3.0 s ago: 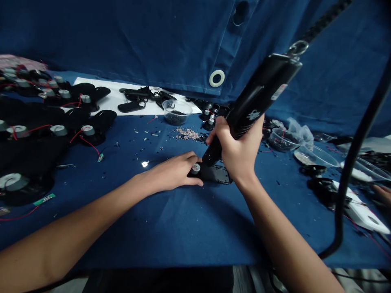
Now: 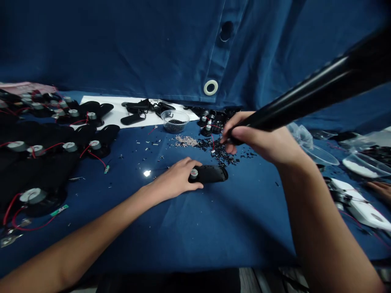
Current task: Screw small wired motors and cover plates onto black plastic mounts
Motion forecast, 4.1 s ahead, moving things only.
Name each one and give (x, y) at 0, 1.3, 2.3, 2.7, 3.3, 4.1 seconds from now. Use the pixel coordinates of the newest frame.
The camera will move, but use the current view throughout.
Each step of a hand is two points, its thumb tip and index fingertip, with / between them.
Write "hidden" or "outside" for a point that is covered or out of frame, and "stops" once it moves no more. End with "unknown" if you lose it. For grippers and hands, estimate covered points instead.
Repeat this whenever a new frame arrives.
black electric screwdriver: (305, 98) (249, 176) (254, 177) stops
black mount with motor and cover plate: (205, 173) hidden hidden hidden (83, 178) (83, 178)
red-wired motor in round black mount: hidden hidden (209, 122) (210, 126) (196, 177) (194, 176)
left hand: (205, 186)/(204, 168) (104, 173)/(87, 172) (212, 123)/(209, 120) (215, 126)/(212, 123) (195, 179)/(201, 167) (183, 176)/(195, 165)
right hand: (228, 137)/(222, 139) (240, 178)/(256, 200) (249, 179)/(253, 199) (252, 179)/(254, 198) (229, 178)/(229, 177) (216, 161)/(208, 154)

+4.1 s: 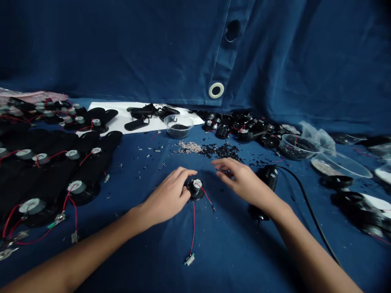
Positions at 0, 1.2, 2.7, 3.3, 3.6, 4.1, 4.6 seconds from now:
red-wired motor in round black mount: (196, 188) (198, 181) stops
left hand: (184, 188)/(197, 175) (203, 190)/(200, 169) (192, 189)/(195, 175) stops
right hand: (220, 172)/(212, 164) (200, 185)/(191, 183) (200, 186)/(197, 187) (202, 185)/(197, 188) (200, 185)/(197, 186) (200, 186)/(198, 189) (201, 188)/(200, 189)

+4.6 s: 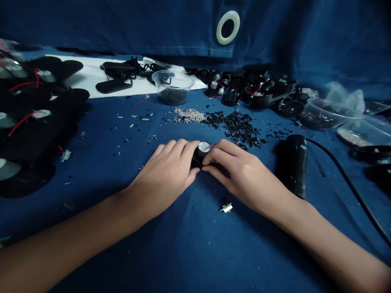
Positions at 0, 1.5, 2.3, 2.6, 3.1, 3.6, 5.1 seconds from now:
black electric screwdriver: (297, 166) (297, 166) (297, 166) (295, 169) (311, 153) (354, 109) (312, 129)
left hand: (195, 167)/(199, 148) (199, 150)/(202, 148) (176, 123)/(181, 121) (177, 120)/(176, 126) (209, 102)/(207, 98) (251, 116)/(247, 128) (248, 150)/(245, 151)
right hand: (209, 165)/(207, 167) (221, 169)/(213, 163) (305, 147)/(315, 145) (287, 155)/(298, 159) unknown

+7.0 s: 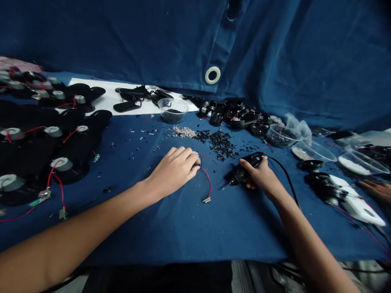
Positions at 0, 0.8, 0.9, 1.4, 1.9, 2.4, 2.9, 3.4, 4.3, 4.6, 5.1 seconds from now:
black electric screwdriver: (244, 169) (241, 160) (241, 160) (241, 160) (241, 160) (241, 160) hidden hidden (254, 134) (246, 137) (240, 139)
left hand: (197, 167)/(197, 166) (193, 161)/(195, 163) (193, 163)/(195, 162) (193, 164)/(193, 160) (192, 165)/(194, 166) (192, 165)/(192, 167) (192, 167)/(193, 168) (191, 165)/(194, 168) (196, 171)/(197, 174) stops
right hand: (244, 160)/(253, 156) (206, 169)/(200, 167) (203, 168)/(197, 166) (200, 162)/(197, 160) (199, 166)/(198, 166) (199, 165)/(197, 165) (221, 154)/(222, 153) unknown

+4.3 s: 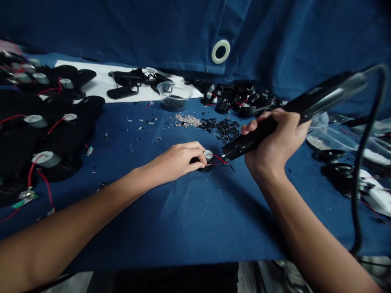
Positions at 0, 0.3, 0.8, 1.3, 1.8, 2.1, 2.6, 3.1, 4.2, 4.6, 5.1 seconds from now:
black electric screwdriver: (290, 116) (279, 119) (277, 121) (276, 116) (280, 109) (278, 108) (278, 108) (279, 103) (278, 157) (258, 170) (267, 162)
left hand: (203, 164)/(205, 168) (203, 164)/(205, 168) (203, 164)/(205, 167) (204, 164)/(205, 166) (203, 164)/(205, 166) (203, 164)/(205, 165) (203, 164)/(205, 165) (204, 165)/(205, 164) (201, 165)/(202, 166) (200, 143)/(195, 141) (135, 84)/(126, 83)
right hand: (276, 114)/(289, 114) (270, 116)/(286, 117) (265, 120)/(311, 99) (242, 121)/(252, 92) (262, 116)/(245, 110) (266, 112)/(251, 113) (264, 112)/(253, 113) (264, 111)/(250, 113) (279, 142)/(274, 156) (261, 153)/(267, 172) (201, 159)/(195, 152)

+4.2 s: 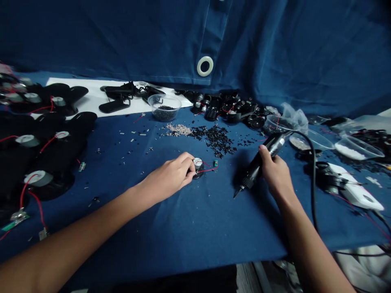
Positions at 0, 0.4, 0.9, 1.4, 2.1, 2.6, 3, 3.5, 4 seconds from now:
black electric screwdriver: (261, 161) (246, 174) (252, 166) stops
black oblong cover plate: (114, 106) (114, 106) (115, 104) (118, 95) (178, 173) stops
left hand: (191, 173)/(192, 174) (187, 154)/(184, 151) (127, 99)/(119, 98) (127, 98)/(126, 93) (174, 185)/(182, 173) (176, 182)/(187, 173) (174, 182)/(186, 174) stops
right hand: (260, 147)/(258, 160) (247, 158)/(255, 175) (188, 168)/(184, 162) (195, 167)/(193, 162) (195, 174)/(191, 167) (195, 172)/(191, 166) (195, 172)/(192, 167) (195, 171)/(191, 167) (186, 187)/(184, 160)

